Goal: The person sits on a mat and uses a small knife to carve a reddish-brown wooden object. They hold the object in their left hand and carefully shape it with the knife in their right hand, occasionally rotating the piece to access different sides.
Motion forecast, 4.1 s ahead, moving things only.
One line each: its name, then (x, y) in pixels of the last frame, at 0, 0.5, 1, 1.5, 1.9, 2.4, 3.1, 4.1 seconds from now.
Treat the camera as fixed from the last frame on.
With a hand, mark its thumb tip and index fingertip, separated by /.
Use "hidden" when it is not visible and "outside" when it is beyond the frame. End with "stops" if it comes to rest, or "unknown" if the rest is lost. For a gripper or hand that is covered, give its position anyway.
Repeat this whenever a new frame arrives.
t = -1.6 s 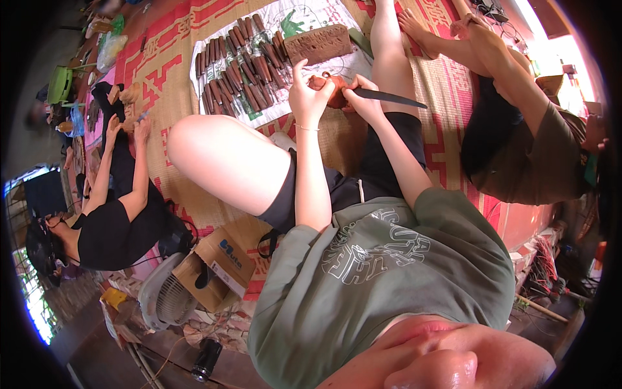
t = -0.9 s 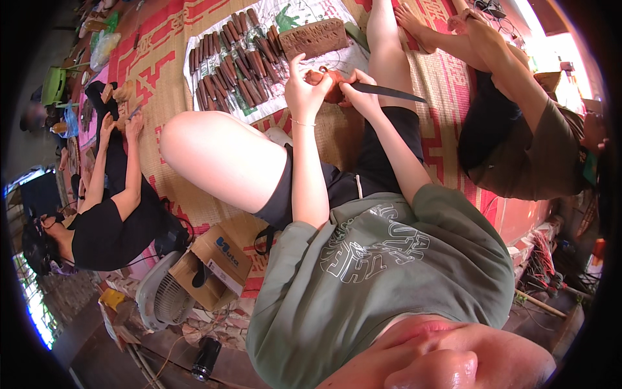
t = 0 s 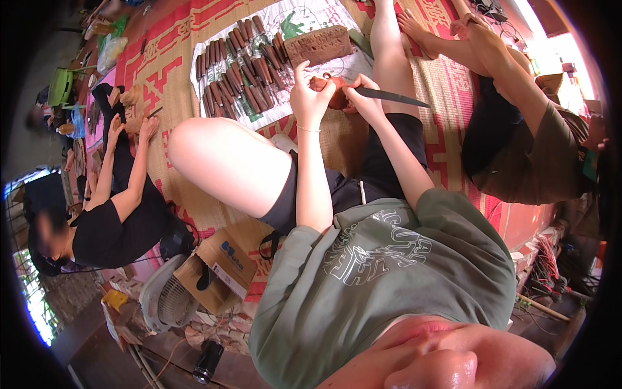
left hand: (332, 81)/(309, 63) (330, 81)/(308, 63) (327, 80)/(305, 63) (331, 80)/(308, 61) (329, 80)/(308, 62) (331, 80)/(310, 62) (334, 81)/(313, 63) (314, 74)/(296, 68)

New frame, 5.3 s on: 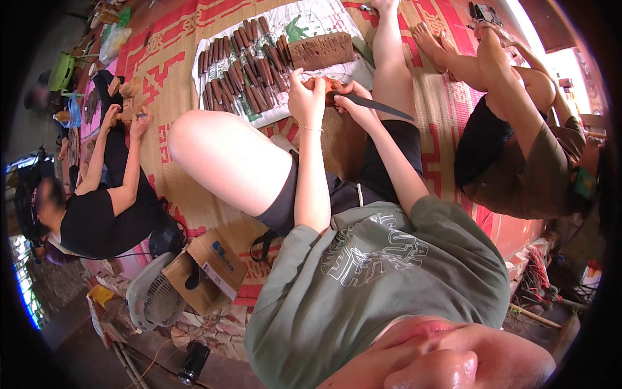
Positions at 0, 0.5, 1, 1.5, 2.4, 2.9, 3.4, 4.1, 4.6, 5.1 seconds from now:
left hand: (317, 77)/(301, 72) (319, 79)/(302, 72) (316, 77)/(298, 71) (326, 78)/(308, 68) (322, 100)/(311, 74) (322, 101)/(311, 73) (323, 98)/(310, 73) (319, 81)/(314, 74) (316, 82)/(313, 76) (313, 82)/(311, 78)
right hand: (337, 97)/(342, 95) (347, 96)/(351, 94) (344, 97)/(348, 94) (349, 100)/(352, 98) (352, 97)/(356, 96) (353, 96)/(358, 94) (352, 97)/(356, 95) (338, 99)/(342, 98) (335, 101)/(341, 101) (332, 99)/(339, 100)

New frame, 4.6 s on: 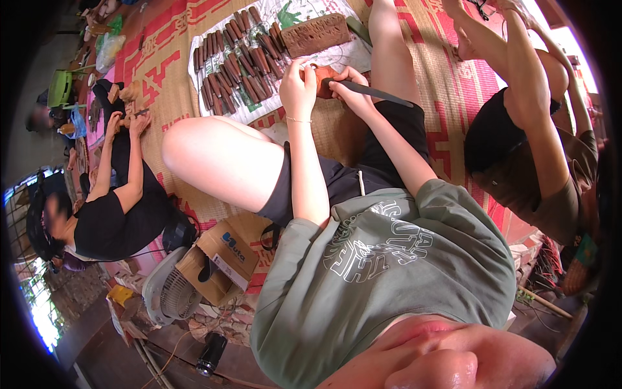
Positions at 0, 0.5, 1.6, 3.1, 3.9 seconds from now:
reddish-brown wooden carving: (324, 81) (322, 79) (323, 80) (343, 72) (334, 60)
dark steel carving knife: (372, 92) (372, 91) (374, 85) (392, 81) (373, 75)
left hand: (308, 66)/(305, 60) (306, 67)/(305, 63) (310, 68)/(307, 63) (343, 54)/(328, 49) (333, 29)/(324, 33)
right hand: (331, 83)/(338, 83) (328, 82)/(335, 82) (329, 81)/(338, 83) (353, 72)/(362, 74) (340, 61)/(350, 59)

